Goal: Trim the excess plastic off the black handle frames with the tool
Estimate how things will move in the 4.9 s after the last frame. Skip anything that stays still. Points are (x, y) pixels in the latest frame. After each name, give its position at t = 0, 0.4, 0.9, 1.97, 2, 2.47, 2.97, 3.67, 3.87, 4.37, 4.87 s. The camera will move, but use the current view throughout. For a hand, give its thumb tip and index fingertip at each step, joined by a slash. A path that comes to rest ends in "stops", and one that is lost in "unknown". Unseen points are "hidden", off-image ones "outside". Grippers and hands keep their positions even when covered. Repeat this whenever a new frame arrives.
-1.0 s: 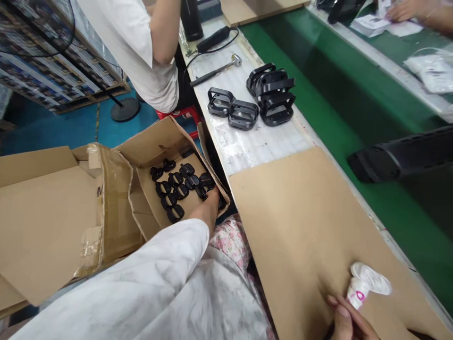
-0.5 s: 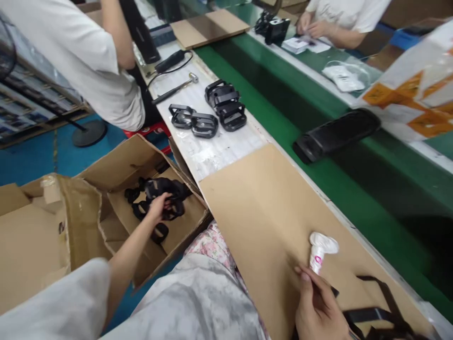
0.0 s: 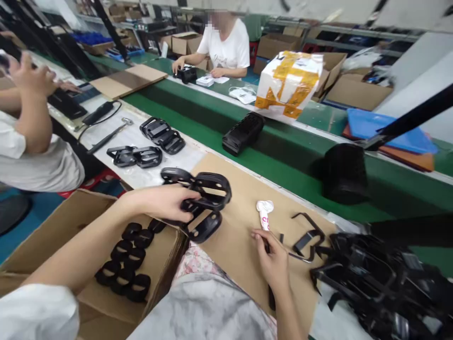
black plastic handle frame: (178, 178) (226, 167) (228, 198) (269, 220) (268, 220) (262, 229) (262, 265) (266, 267) (273, 266) (274, 267) (289, 258)
black plastic handle frame: (203, 225) (216, 213) stops
black plastic handle frame: (190, 203) (206, 185) stops
black plastic handle frame: (212, 189) (238, 186) stops
black U-shaped strip: (304, 245) (304, 245) (294, 230) (261, 235) (261, 235) hidden hidden hidden hidden hidden hidden
left hand: (192, 215)/(192, 206) (230, 178)/(236, 168) (236, 176)/(236, 168) (268, 202)/(263, 201) (268, 202)/(262, 201) (263, 212)/(261, 217) (265, 231)/(259, 238) (267, 226)/(261, 243) (270, 226)/(262, 240) (266, 226)/(262, 247) (260, 248)/(264, 261)
right hand: (257, 236)/(252, 233) (259, 235)/(251, 232) (296, 229)/(287, 226) (273, 247)/(264, 238) (273, 247)/(263, 238) (263, 255)/(251, 247) (272, 260)/(281, 237) (292, 249)/(278, 240) (294, 245)/(280, 238) (275, 244)/(272, 231) (289, 232)/(292, 228)

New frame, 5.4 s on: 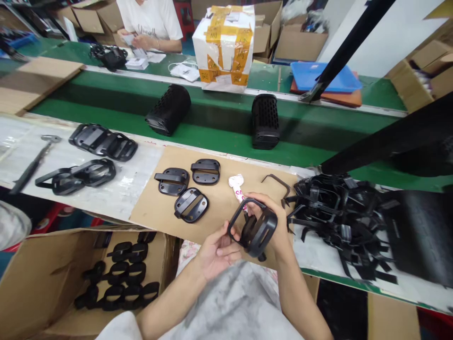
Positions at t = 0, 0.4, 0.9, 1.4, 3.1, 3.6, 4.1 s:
black plastic handle frame: (253, 228) (236, 230) (226, 206) (235, 190) (238, 190) (238, 190) (227, 198)
hammer with white-wrapped head: (239, 193) (239, 193) (243, 211) (255, 222) (258, 216) (252, 221) hidden
left hand: (229, 223)/(232, 235) (229, 204)/(234, 216) (217, 185)/(212, 200) (228, 178)/(224, 190) (229, 178)/(225, 192) (230, 178)/(226, 192) (214, 167)/(213, 191)
right hand: (249, 203)/(246, 196) (239, 211)/(229, 206) (247, 225)/(247, 206) (257, 225)/(253, 218) (260, 228)/(256, 221) (257, 230)/(252, 223) unknown

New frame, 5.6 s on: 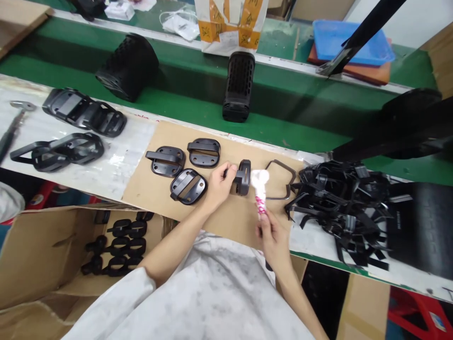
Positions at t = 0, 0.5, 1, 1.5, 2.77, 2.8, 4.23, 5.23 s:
black plastic handle frame: (242, 178) (239, 176) (235, 180) hidden (239, 232) (239, 230) (3, 130) (7, 122)
black plastic handle frame: (188, 186) (188, 186) (188, 186) (188, 186) (188, 186) (188, 186) (188, 186) (226, 188)
hammer with white-wrapped head: (261, 208) (258, 206) (259, 206) (264, 197) (248, 174) stops
black U-shaped strip: (278, 197) (278, 197) (278, 197) (278, 197) (278, 197) (278, 197) (278, 197) (287, 169)
right hand: (261, 214)/(253, 210) (256, 215)/(250, 210) (260, 212)/(254, 207) (263, 207)/(261, 195) (249, 193)/(242, 183) (249, 192)/(242, 184) (223, 203)/(219, 203) (285, 178)/(284, 179)

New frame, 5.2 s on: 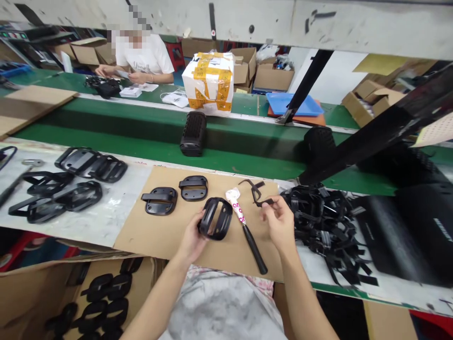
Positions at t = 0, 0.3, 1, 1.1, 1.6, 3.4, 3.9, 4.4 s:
black plastic handle frame: (216, 218) (225, 212) (231, 224) (227, 226) (228, 238) (215, 245) (219, 239) (223, 232)
black U-shaped strip: (259, 195) (232, 228) hidden hidden hidden hidden hidden hidden
left hand: (208, 209)/(212, 208) (218, 207)/(225, 206) (220, 211)/(226, 216) (217, 208)/(225, 214) (214, 215)/(223, 229) (174, 249)/(179, 257) (181, 279)/(185, 284) (205, 217)/(215, 218)
right hand: (262, 203)/(263, 204) (240, 235)/(231, 229) (234, 242)/(220, 239) (243, 235)/(233, 227) (225, 241)/(231, 216) (215, 255)/(224, 220) unknown

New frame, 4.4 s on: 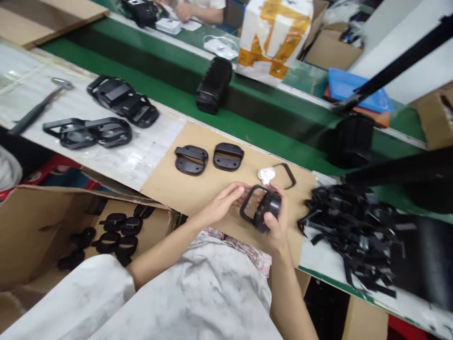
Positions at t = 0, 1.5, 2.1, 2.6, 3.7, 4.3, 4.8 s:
black plastic handle frame: (262, 209) (273, 210) (272, 219) (268, 215) (268, 217) (268, 210) (257, 201)
left hand: (244, 188)/(249, 193) (271, 185)/(264, 200) (263, 196)/(258, 209) (269, 199)/(265, 202) (261, 190)/(253, 205) (252, 203)/(246, 213) (259, 182)/(255, 195)
right hand: (266, 213)/(271, 186) (279, 219)/(279, 191) (275, 228)/(277, 199) (263, 222)/(274, 196) (270, 227)/(270, 196) unknown

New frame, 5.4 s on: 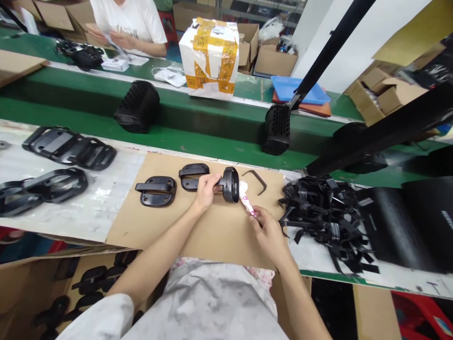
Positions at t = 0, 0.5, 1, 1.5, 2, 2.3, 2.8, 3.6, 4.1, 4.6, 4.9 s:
black plastic handle frame: (228, 185) (236, 196) (236, 192) (235, 194) (234, 192) (234, 192) (239, 193) (236, 192) (233, 195) (235, 195) (228, 194)
hammer with white-wrapped head: (251, 211) (249, 227) (257, 220) (259, 220) (261, 212) (250, 201) (258, 201) (265, 219) (247, 225) (262, 224) (262, 223)
left hand: (222, 172)/(213, 188) (235, 182)/(225, 195) (233, 179)/(225, 192) (232, 179)/(225, 192) (232, 171)/(222, 187) (229, 171)/(230, 186) (235, 182)/(227, 196) (231, 179)/(222, 196) (229, 178)/(222, 194) (229, 178)/(223, 195) (220, 173)/(213, 189)
right hand: (251, 217)/(248, 210) (252, 230)/(247, 224) (254, 227)/(250, 220) (255, 227)/(249, 223) (248, 220)/(253, 212) (238, 210)/(249, 217) (256, 209)/(253, 207) (261, 228)/(258, 219) (248, 234)/(247, 227) (258, 235)/(256, 225) (258, 232)/(261, 220)

